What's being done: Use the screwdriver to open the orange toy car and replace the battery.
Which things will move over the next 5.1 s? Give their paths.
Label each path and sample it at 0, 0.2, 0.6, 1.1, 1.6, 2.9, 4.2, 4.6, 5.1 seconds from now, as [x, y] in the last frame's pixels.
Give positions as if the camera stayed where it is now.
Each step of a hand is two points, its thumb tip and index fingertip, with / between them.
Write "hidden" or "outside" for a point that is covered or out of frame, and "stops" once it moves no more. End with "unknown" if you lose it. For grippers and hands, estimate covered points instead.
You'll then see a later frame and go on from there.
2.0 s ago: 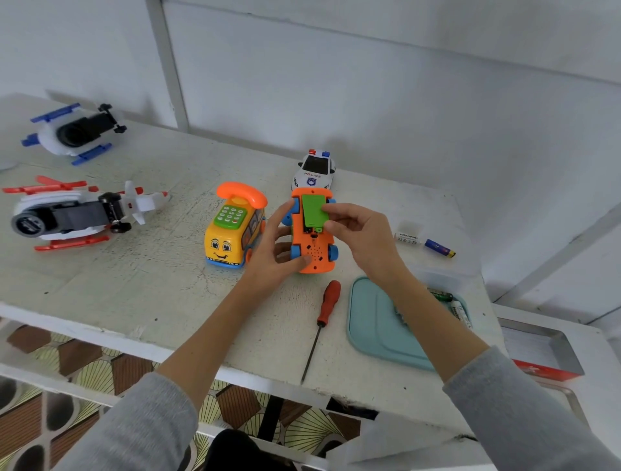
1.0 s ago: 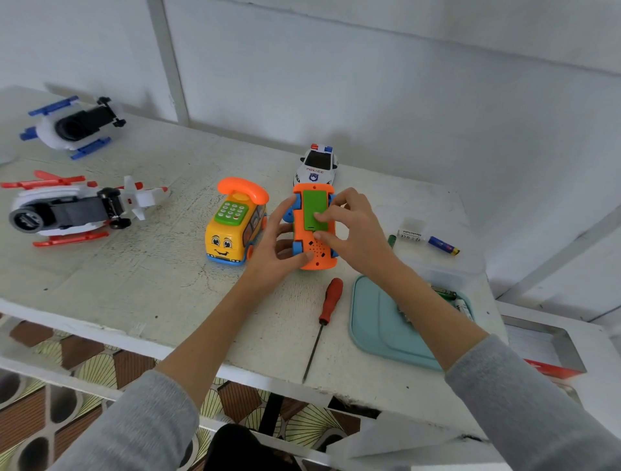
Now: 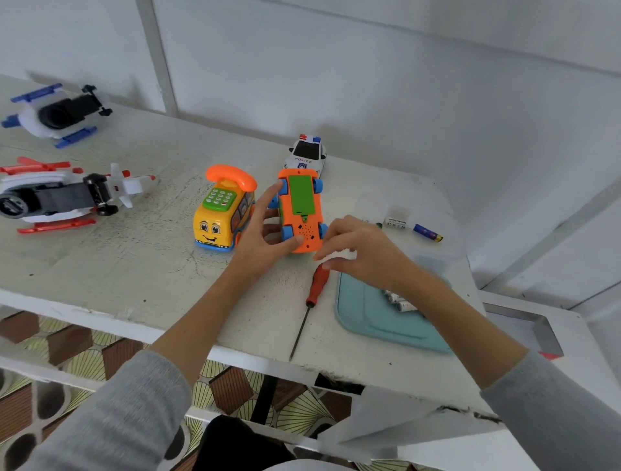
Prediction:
green battery cover: [302, 195] [301, 195] [301, 195] [303, 196] [305, 197] [313, 204] stops
red-handled screwdriver: [310, 304] [311, 304] [313, 278] [361, 241] stops
left hand: [301, 235]/[280, 183] [303, 234]/[281, 184] [302, 234]/[280, 184] [302, 238]/[284, 185] [300, 237]/[283, 187] [307, 244]/[298, 194] stops
right hand: [323, 264]/[314, 255] [323, 294]/[307, 279] [320, 280]/[313, 270] [371, 247]/[375, 248] [368, 247]/[371, 248] [357, 242]/[366, 242] [360, 251]/[370, 243] [362, 248]/[371, 241] [362, 250]/[371, 234]

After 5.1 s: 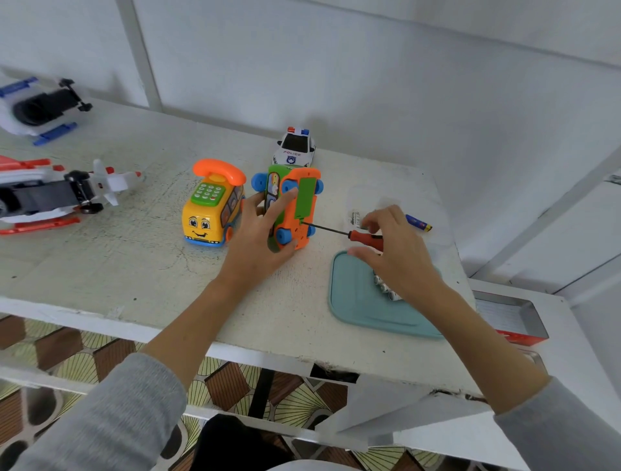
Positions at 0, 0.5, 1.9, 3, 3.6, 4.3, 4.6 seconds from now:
orange and green toy phone car: [291, 206] [287, 205] [289, 204] [288, 205] [289, 205] [265, 160] [244, 158]
green battery cover: [306, 197] [301, 195] [304, 196] [302, 197] [302, 196] [275, 143] [253, 140]
red-handled screwdriver: [352, 235] [350, 233] [350, 231] [347, 234] [345, 235] [312, 258] [291, 272]
left hand: [298, 237]/[289, 187] [297, 236]/[287, 186] [297, 236]/[288, 187] [296, 236]/[285, 185] [298, 237]/[286, 185] [270, 194]/[245, 130] [255, 197]/[222, 130]
right hand: [353, 241]/[362, 225] [355, 234]/[366, 231] [351, 229]/[358, 225] [345, 229]/[351, 236] [340, 231]/[350, 235] [312, 265]/[310, 254] [289, 282]/[287, 271]

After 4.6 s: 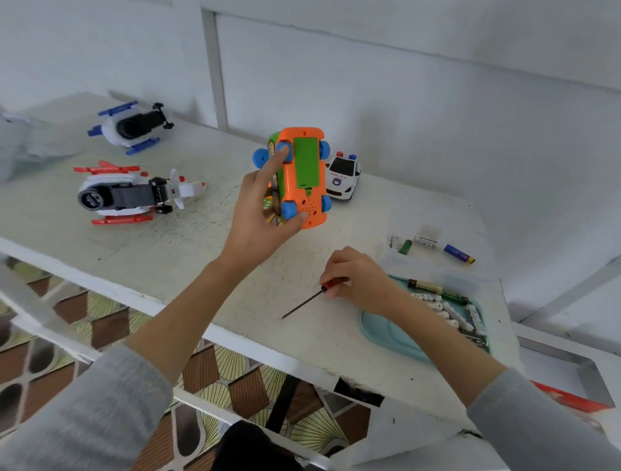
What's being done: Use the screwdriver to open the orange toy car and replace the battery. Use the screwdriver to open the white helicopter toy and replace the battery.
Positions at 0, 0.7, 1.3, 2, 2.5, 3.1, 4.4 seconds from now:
orange and green toy phone car: [297, 178] [259, 129] [205, 93] [226, 125] [236, 149] stops
green battery cover: [307, 162] [272, 117] hidden hidden hidden hidden hidden
white and red toy helicopter: [131, 194] [131, 194] [131, 194] [131, 194] [131, 194] [131, 194] [122, 182]
left hand: [302, 212]/[281, 152] [260, 168]/[233, 98] [201, 126]/[189, 81] [217, 151]/[216, 113] [228, 163]/[237, 135] [231, 157]/[238, 134] [84, 158]/[99, 152]
right hand: [322, 296]/[322, 285] [323, 150]/[317, 132] [216, 75]/[217, 57] [226, 115]/[239, 93] [230, 136]/[248, 120] [236, 136]/[250, 117] [117, 182]/[106, 157]

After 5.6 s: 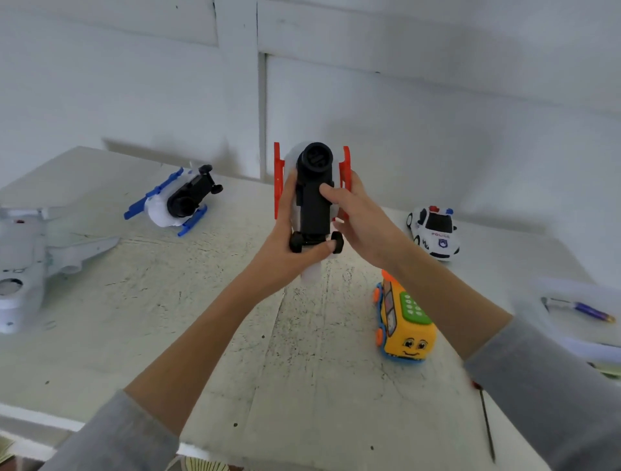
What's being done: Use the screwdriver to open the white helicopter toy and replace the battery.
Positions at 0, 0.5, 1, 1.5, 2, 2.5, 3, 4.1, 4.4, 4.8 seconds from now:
red-handled screwdriver: [481, 393] [481, 393] [481, 393] [472, 381] outside outside outside outside outside outside
white and red toy helicopter: [313, 199] [377, 203] [446, 221] [449, 248] [492, 259] [487, 271] [492, 274] [491, 274] [505, 279] [507, 280]
left hand: [332, 244]/[299, 170] [415, 255]/[384, 175] [519, 290]/[481, 208] [527, 322]/[498, 240] [564, 326]/[537, 251] [555, 336]/[525, 264] [556, 341]/[534, 270] [558, 336]/[534, 267] [566, 340]/[561, 271] [567, 341]/[570, 274]
right hand: [320, 185]/[321, 166] [416, 193]/[410, 170] [510, 353]/[494, 340] [483, 377]/[469, 368] outside outside outside outside outside outside

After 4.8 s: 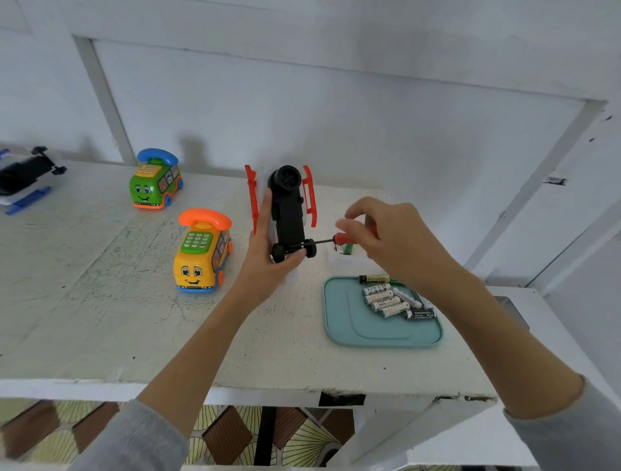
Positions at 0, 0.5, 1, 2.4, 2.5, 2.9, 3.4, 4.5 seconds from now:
red-handled screwdriver: [337, 239] [333, 239] [339, 238] [346, 253] [345, 252] [333, 261] [328, 270] [331, 215]
left hand: [303, 247]/[272, 186] [301, 249]/[274, 190] [303, 248]/[273, 190] [295, 251]/[277, 194] [296, 253]/[280, 195] [292, 253]/[270, 198] [290, 249]/[267, 192] [291, 238]/[272, 190]
right hand: [334, 217]/[339, 211] [327, 217]/[342, 212] [337, 219]/[339, 205] [345, 246]/[327, 245] [344, 246]/[324, 246] [338, 263]/[327, 259] [334, 281]/[325, 267] [339, 229]/[328, 218]

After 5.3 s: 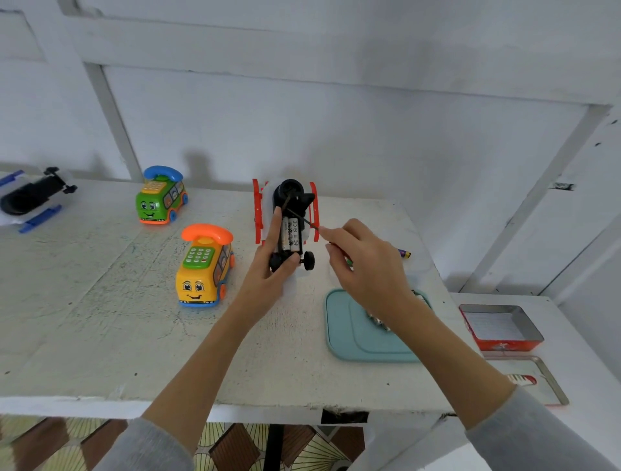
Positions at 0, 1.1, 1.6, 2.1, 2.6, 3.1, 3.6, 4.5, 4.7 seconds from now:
red-handled screwdriver: [325, 233] [364, 249] [373, 241] [385, 237] [421, 208] [433, 204] [432, 212] [434, 213] [431, 220]
white and red toy helicopter: [289, 224] [323, 203] [337, 189] [353, 182] [365, 187] [374, 190] [372, 190] [376, 191] [375, 195]
white AA battery: [294, 234] [325, 214] [339, 200] [358, 193] [367, 198] [377, 202] [374, 250] stops
white AA battery: [285, 234] hidden hidden hidden [359, 197] [368, 198] [373, 204] [380, 214] [371, 243]
left hand: [297, 252]/[281, 207] [323, 237]/[325, 183] [332, 219]/[342, 170] [351, 206]/[365, 161] [355, 209]/[379, 169] [363, 206]/[392, 175] [360, 206]/[389, 177] [364, 207]/[395, 177] [364, 209]/[396, 182]
right hand: [332, 241]/[322, 232] [375, 251]/[360, 248] [383, 245]/[371, 246] [394, 244]/[382, 236] [417, 210]/[426, 207] [432, 205]/[437, 209] [434, 213]/[438, 216] [434, 214]/[441, 218] [432, 221]/[438, 225]

